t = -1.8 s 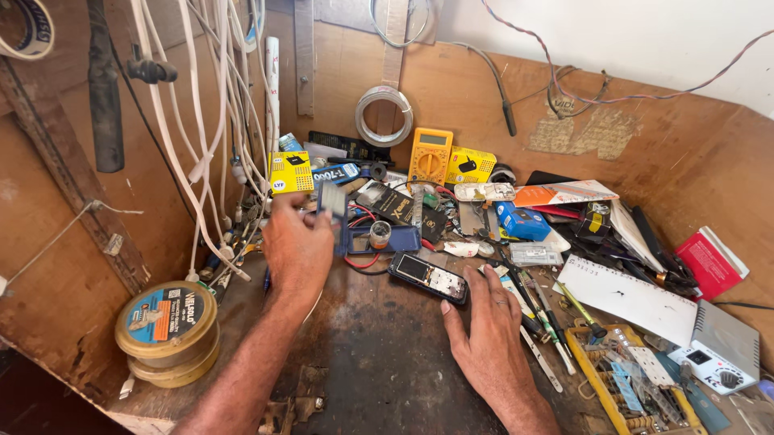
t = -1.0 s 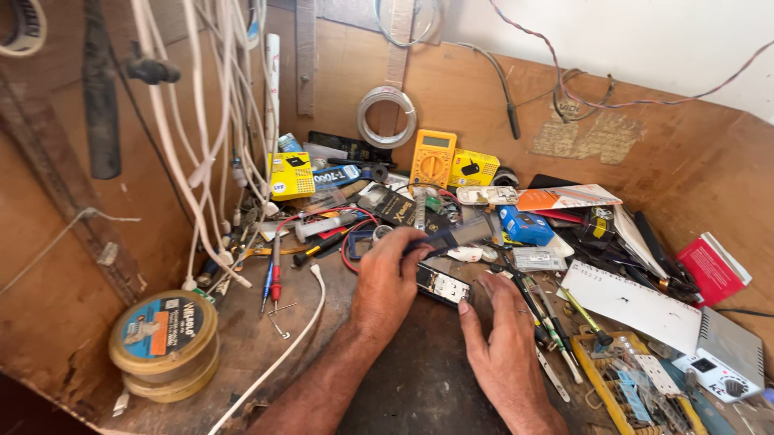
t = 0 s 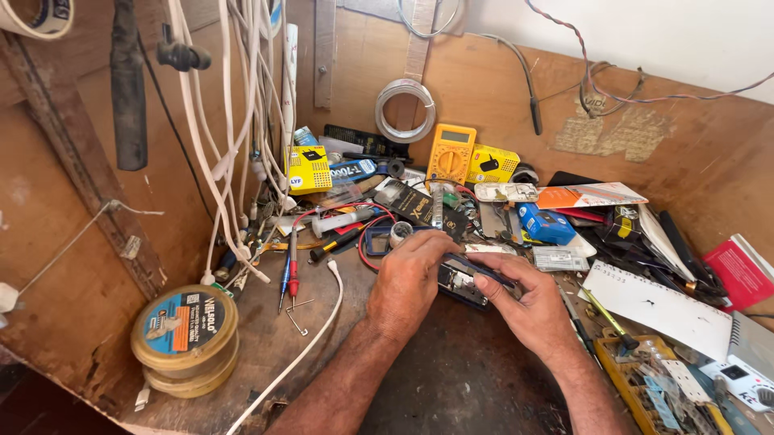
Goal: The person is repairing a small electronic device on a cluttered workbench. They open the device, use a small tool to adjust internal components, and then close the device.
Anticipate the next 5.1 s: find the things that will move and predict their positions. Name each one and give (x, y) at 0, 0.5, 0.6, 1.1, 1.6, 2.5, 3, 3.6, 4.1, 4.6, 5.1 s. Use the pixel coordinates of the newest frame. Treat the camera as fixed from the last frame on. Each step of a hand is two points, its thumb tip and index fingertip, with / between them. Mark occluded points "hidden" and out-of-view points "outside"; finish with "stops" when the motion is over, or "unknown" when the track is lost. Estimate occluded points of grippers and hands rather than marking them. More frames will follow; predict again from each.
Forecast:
black phone front cover with keypad: (481, 271) (478, 272) (471, 270) (462, 274) (458, 279) (457, 283) (475, 261) (497, 267) stops
left hand: (436, 257)/(451, 246) (431, 256)/(447, 243) (425, 257)/(446, 234) (393, 245)/(406, 205) (391, 230)/(396, 206) (396, 229)/(400, 210) (398, 229)/(402, 210) (450, 291)/(463, 256) (453, 306)/(458, 264) stops
right hand: (476, 282)/(474, 258) (473, 279)/(467, 259) (469, 279)/(469, 257) (462, 288)/(465, 263) (455, 292)/(458, 265) (450, 297)/(454, 270) (474, 276)/(482, 252) (488, 277)/(506, 261) (502, 276)/(516, 260) (475, 316)/(473, 300) (476, 319)/(475, 307)

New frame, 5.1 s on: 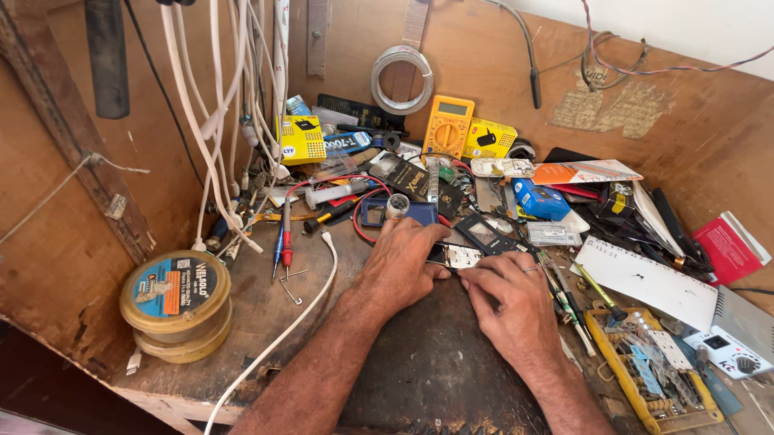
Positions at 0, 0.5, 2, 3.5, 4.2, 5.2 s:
right hand: (467, 288)/(467, 276) (466, 287)/(465, 274) (467, 287)/(464, 276) (462, 280)/(466, 270) (465, 277)/(466, 271) (465, 270)/(468, 267)

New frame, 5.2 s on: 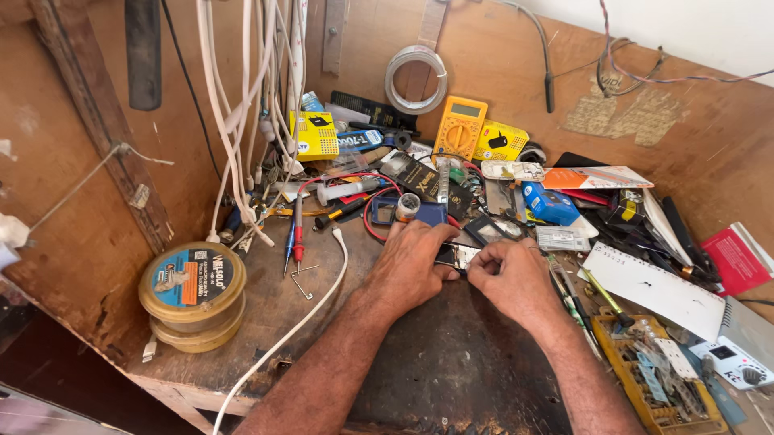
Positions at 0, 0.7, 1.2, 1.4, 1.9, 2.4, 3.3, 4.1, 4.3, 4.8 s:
left hand: (454, 280)/(453, 235) (439, 278)/(459, 269) (435, 277)/(460, 269) (434, 276)/(459, 269) (437, 275)/(461, 269) (440, 275)/(461, 269) (437, 275)/(461, 269) (438, 276)/(461, 268) (442, 276)/(461, 264) (445, 275)/(460, 230)
right hand: (474, 273)/(478, 270) (476, 275)/(480, 272) (482, 271)/(483, 268) (490, 279)/(488, 268) (484, 292)/(477, 274) (486, 293)/(479, 277) (491, 288)/(476, 275) (487, 285)/(476, 271) (493, 279)/(482, 264) (493, 280)/(480, 272)

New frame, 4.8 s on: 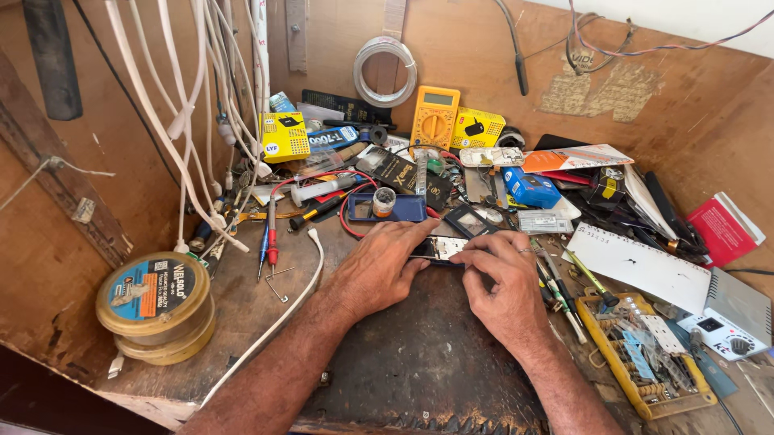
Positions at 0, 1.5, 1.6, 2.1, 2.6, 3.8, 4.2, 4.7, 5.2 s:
left hand: (422, 266)/(433, 219) (422, 267)/(429, 217) (422, 269)/(429, 218) (421, 260)/(423, 207) (420, 258)/(415, 204) (426, 272)/(429, 213) (426, 267)/(424, 212) stops
right hand: (471, 268)/(457, 260) (464, 272)/(451, 263) (463, 272)/(451, 263) (477, 264)/(469, 247) (472, 263)/(467, 247) (488, 254)/(482, 236) (466, 274)/(469, 238) (451, 279)/(455, 244) (450, 281)/(456, 247)

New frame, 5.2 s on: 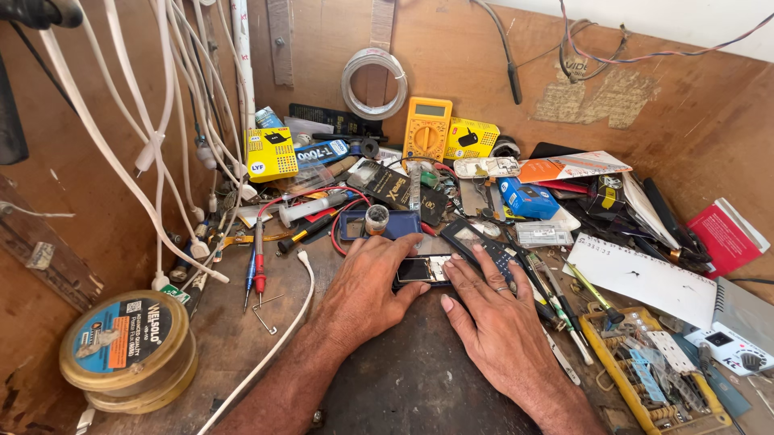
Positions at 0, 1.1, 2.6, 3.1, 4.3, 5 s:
left hand: (424, 291)/(416, 236) (416, 306)/(414, 266) (446, 306)/(437, 250) (438, 304)/(434, 267) (436, 303)/(440, 267) (435, 302)/(440, 270)
right hand: (446, 304)/(451, 267) (446, 303)/(451, 268) (451, 306)/(452, 267) (467, 286)/(470, 251) (467, 292)/(460, 269) (454, 293)/(456, 259)

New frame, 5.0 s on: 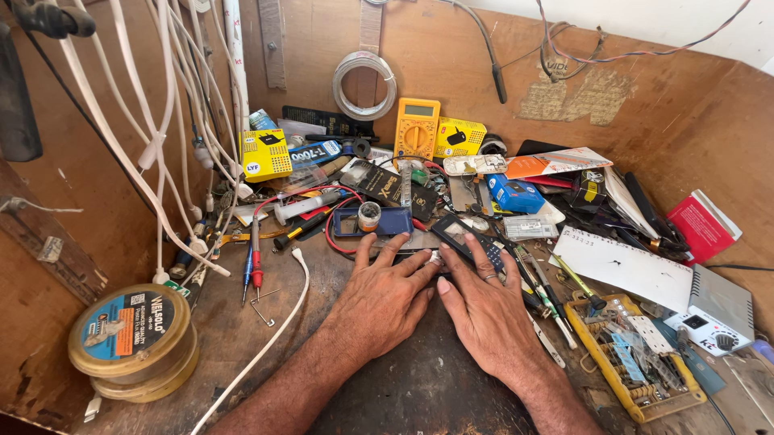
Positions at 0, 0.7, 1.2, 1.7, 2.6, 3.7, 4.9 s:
left hand: (428, 293)/(432, 262) (429, 294)/(435, 263) (428, 295)/(435, 263) (428, 295)/(435, 262) (427, 298)/(435, 263) (414, 282)/(408, 226) (389, 263)/(387, 201)
right hand: (445, 284)/(447, 251) (447, 285)/(448, 254) (449, 284)/(444, 256) (454, 281)/(446, 262) (455, 280)/(446, 260) (490, 262)/(494, 240) (466, 261)/(484, 232)

